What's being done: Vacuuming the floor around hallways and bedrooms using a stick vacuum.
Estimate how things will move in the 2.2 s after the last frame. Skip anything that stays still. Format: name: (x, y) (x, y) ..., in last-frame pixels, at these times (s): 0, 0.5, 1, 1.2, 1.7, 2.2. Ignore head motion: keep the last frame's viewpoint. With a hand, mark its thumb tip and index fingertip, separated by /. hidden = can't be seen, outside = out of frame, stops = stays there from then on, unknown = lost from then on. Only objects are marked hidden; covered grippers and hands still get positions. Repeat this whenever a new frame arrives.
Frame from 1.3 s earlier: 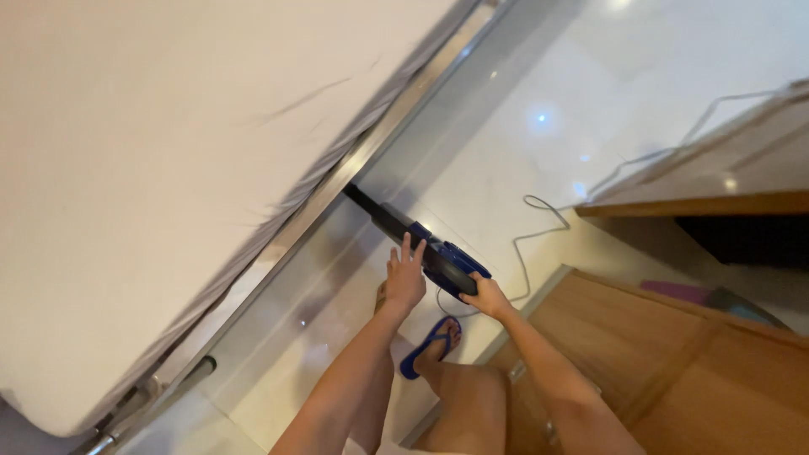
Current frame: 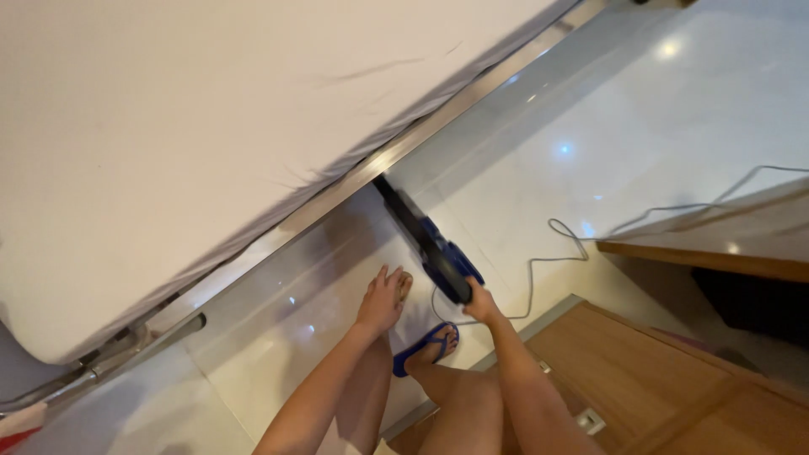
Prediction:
blue and black stick vacuum: (432, 250) (501, 380) outside (478, 406) outside (439, 374)
left hand: (399, 305)/(399, 267) (445, 340)/(478, 309) (484, 378)/(488, 360) (438, 335)/(448, 318) (476, 423)/(483, 414) (381, 370)/(412, 330)
right hand: (462, 309)/(464, 278) outside outside outside outside outside/(488, 419)

